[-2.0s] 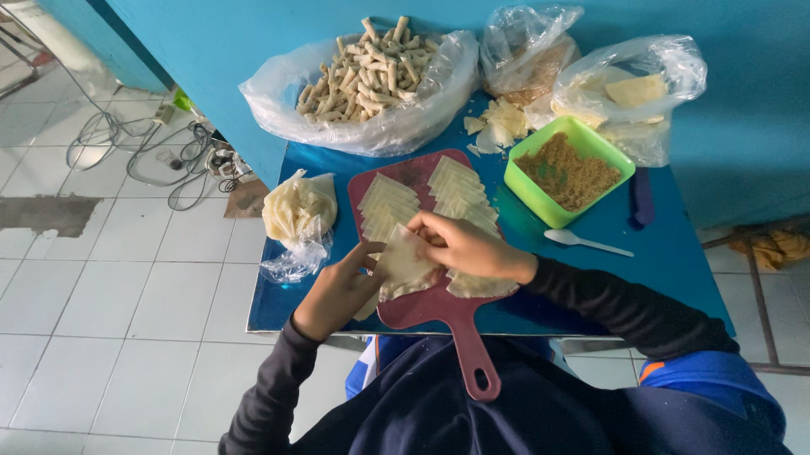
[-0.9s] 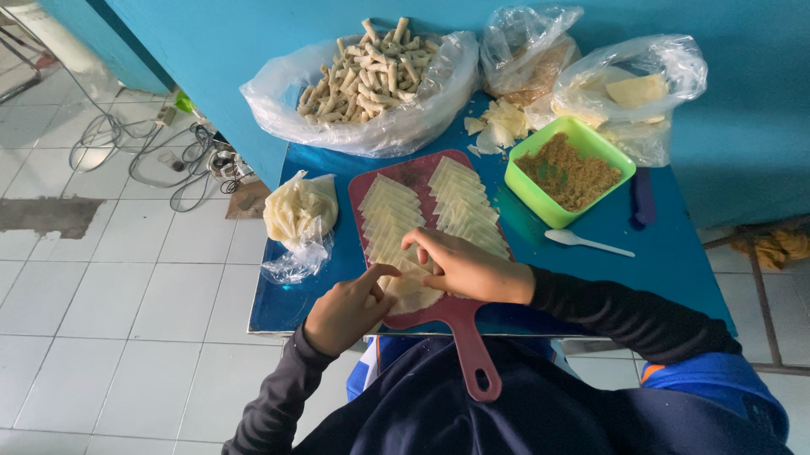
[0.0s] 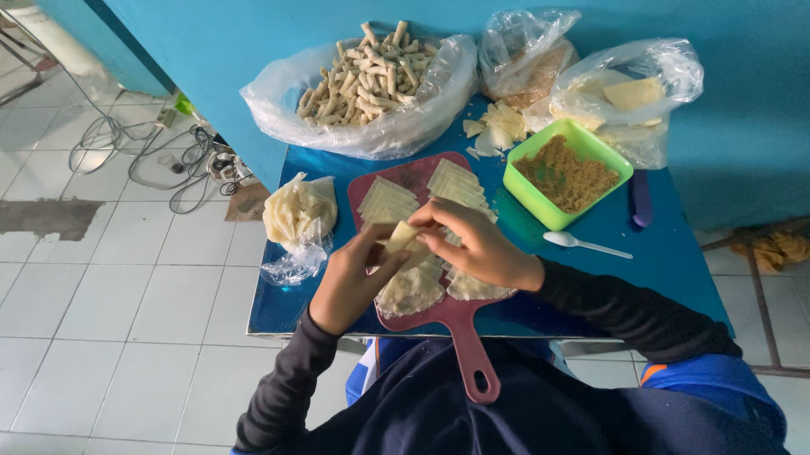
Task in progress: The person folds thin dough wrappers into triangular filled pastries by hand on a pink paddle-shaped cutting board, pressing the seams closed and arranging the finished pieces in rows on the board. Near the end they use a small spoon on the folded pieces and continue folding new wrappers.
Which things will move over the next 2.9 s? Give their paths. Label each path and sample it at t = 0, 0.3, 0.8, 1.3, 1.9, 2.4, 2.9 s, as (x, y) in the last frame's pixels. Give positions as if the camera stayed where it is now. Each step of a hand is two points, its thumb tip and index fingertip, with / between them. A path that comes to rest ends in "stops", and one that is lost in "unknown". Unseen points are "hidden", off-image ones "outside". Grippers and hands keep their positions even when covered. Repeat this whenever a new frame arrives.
thin dough wrapper: hidden hidden hidden hidden (438, 209) (408, 243) (403, 280)
small stack of dough wrappers: (404, 239) (404, 226) (399, 219) (400, 218) (376, 251) (385, 279) (368, 319)
left hand: (408, 259)/(398, 228) (402, 242)/(405, 245) (387, 236)/(401, 226) (396, 244)/(404, 225) (361, 232)/(383, 228) (400, 250)/(411, 243) (384, 290)/(382, 270)
right hand: (421, 242)/(412, 222) (423, 237)/(416, 228) (420, 259)/(412, 247) (418, 242)/(417, 235) (459, 170)/(449, 177) (427, 213)/(410, 210) (418, 276)/(415, 261)

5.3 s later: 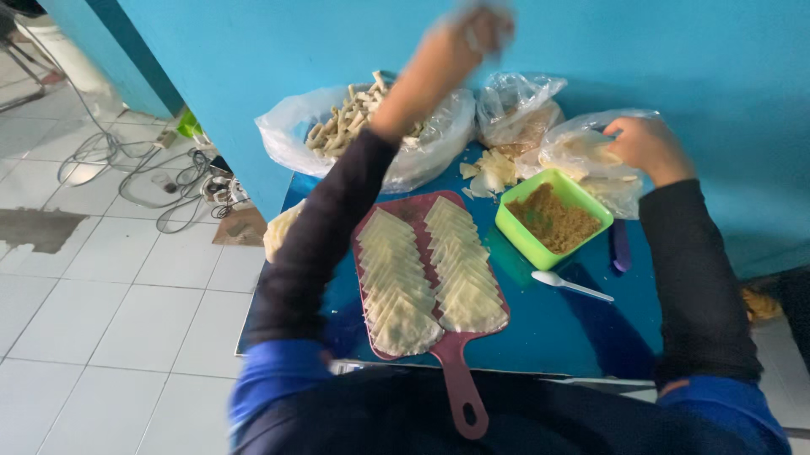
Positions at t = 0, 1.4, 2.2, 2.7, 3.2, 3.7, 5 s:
white plastic spoon: (568, 286) (558, 284) (487, 287) (469, 287) (470, 286) (464, 287) hidden
plastic piping bag of pale paste: (281, 230) (317, 269) (277, 315) (297, 308) (304, 325) (314, 332) (306, 328)
right hand: (591, 137)/(590, 121) (572, 297)/(580, 291) (493, 302)/(498, 290) (473, 302)/(476, 290) (473, 302)/(478, 290) (469, 302)/(471, 293) (344, 301)/(336, 290)

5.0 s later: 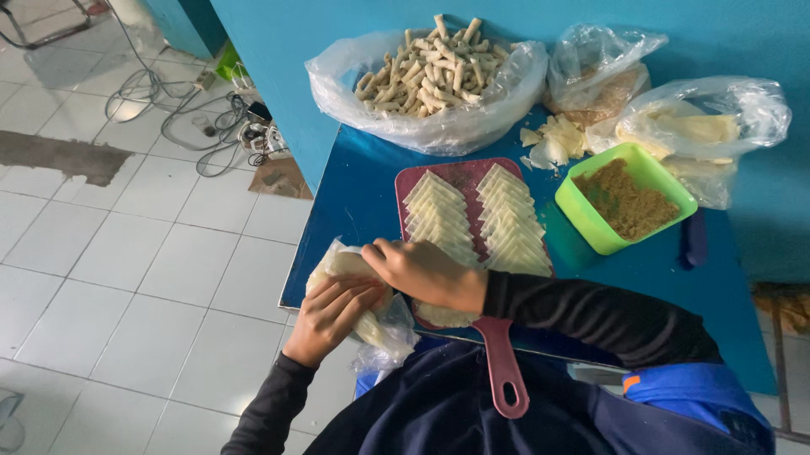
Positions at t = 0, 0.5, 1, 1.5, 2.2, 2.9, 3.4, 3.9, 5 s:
white plastic spoon: hidden (461, 260) (469, 269) (479, 279) (481, 285) stops
left hand: (371, 308)/(376, 286) (380, 302)/(390, 280) (393, 310)/(431, 286) (392, 283)/(406, 263) (414, 319)/(390, 266) (381, 306)/(383, 276) (400, 312)/(408, 282) (405, 291)/(405, 279) (433, 284)/(410, 283)
right hand: (385, 264)/(379, 251) (469, 262)/(469, 255) (480, 264)/(480, 264) (489, 280)/(492, 275) (494, 287)/(491, 280) (495, 287)/(493, 279) (489, 291)/(490, 280) stops

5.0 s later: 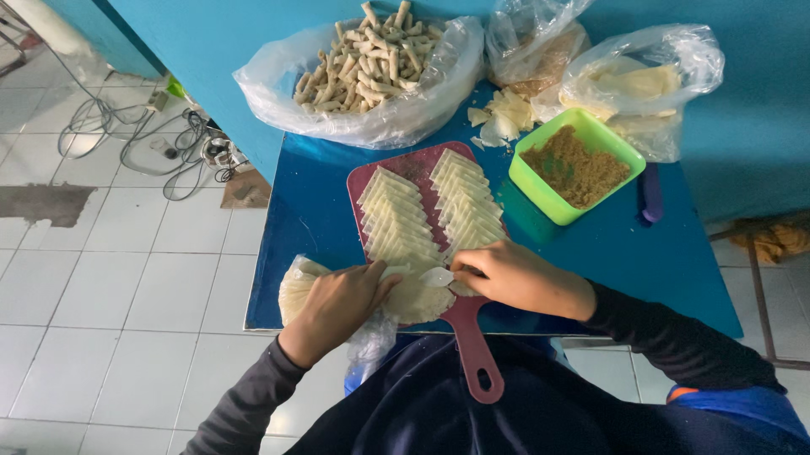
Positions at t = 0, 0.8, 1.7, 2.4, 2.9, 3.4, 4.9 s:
white plastic spoon: (445, 277) (446, 278) (445, 279) (431, 269) (443, 264) (422, 271) (418, 242)
left hand: (399, 281)/(377, 282) (379, 282)/(385, 276) (374, 288)/(396, 268) (364, 294)/(392, 268) (365, 291)/(390, 266) (367, 288)/(390, 265) (334, 282)/(335, 265)
right hand: (455, 280)/(455, 272) (454, 280)/(455, 274) (455, 280)/(455, 274) (456, 273)/(437, 262) (455, 268)/(438, 255) (433, 269)/(427, 264) (430, 241)/(423, 238)

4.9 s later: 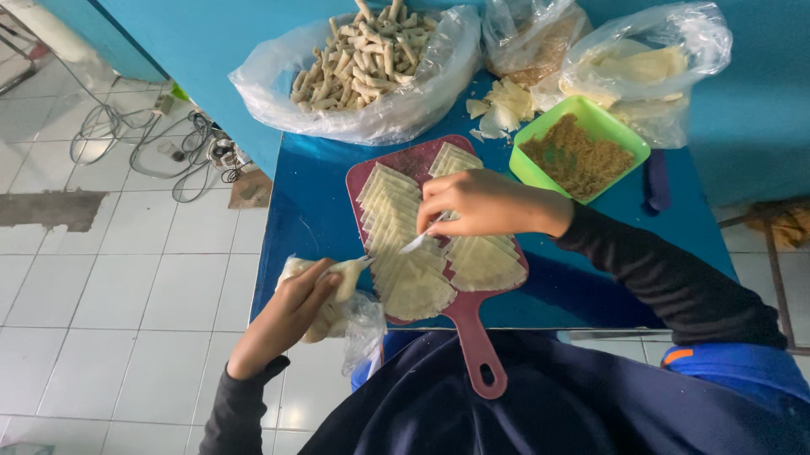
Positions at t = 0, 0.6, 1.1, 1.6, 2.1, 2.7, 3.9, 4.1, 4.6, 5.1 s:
white plastic spoon: (420, 239) (415, 242) (408, 236) (409, 235) (411, 235) (424, 220) (433, 266) (427, 261) (420, 241) (415, 222)
plastic piping bag of pale paste: (327, 298) (335, 290) (334, 288) (334, 286) (336, 285) (327, 276) (310, 233) stops
left hand: (337, 280)/(339, 263) (367, 264)/(389, 241) (374, 248)/(385, 240) (374, 239)/(376, 241) (349, 248)/(348, 241) (310, 253)/(307, 245) (400, 324)/(411, 296) (404, 325)/(413, 295) (410, 313)/(407, 287) (409, 308)/(372, 250)
right hand: (432, 238)/(425, 234) (428, 231)/(420, 233) (417, 223)/(408, 226) (415, 225)/(409, 226) (426, 230)/(417, 226) (440, 222)/(430, 219) (449, 265)/(441, 256) (443, 266)/(435, 257) (439, 244)/(429, 238) (435, 226)/(426, 219)

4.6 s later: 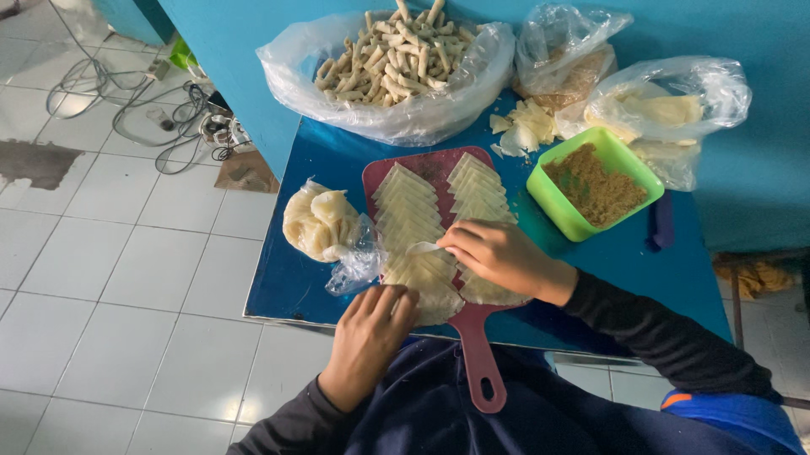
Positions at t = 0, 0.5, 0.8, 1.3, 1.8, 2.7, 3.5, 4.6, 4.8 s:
white plastic spoon: (433, 246) (429, 227) (426, 217) (427, 196) (423, 182) (435, 168) (417, 162) (418, 150) (423, 180)
left hand: (414, 318)/(414, 291) (412, 312)/(383, 250) stops
right hand: (451, 252)/(443, 244) (448, 233)/(441, 226) (444, 221)/(439, 214) (441, 199)/(440, 192) (435, 185)/(434, 178) (442, 165)/(446, 162) (426, 159)/(428, 156) (427, 154)/(429, 148) (435, 181)/(438, 175)

